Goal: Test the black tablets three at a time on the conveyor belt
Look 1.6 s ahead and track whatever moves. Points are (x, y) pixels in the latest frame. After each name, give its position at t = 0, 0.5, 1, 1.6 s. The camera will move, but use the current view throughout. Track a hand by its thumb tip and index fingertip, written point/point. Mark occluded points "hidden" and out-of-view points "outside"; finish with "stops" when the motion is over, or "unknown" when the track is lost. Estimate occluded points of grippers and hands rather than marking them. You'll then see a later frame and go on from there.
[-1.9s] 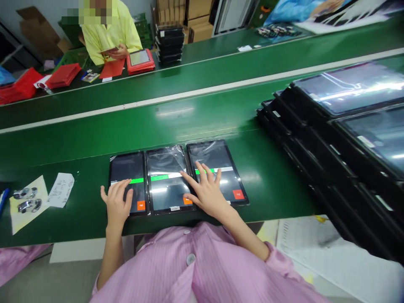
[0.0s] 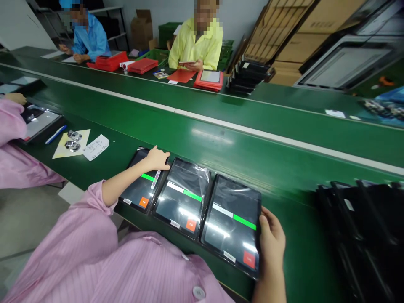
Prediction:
left hand: (168, 166)/(166, 158) (178, 161)/(181, 152) (192, 186)/(207, 179) (192, 185)/(206, 180)

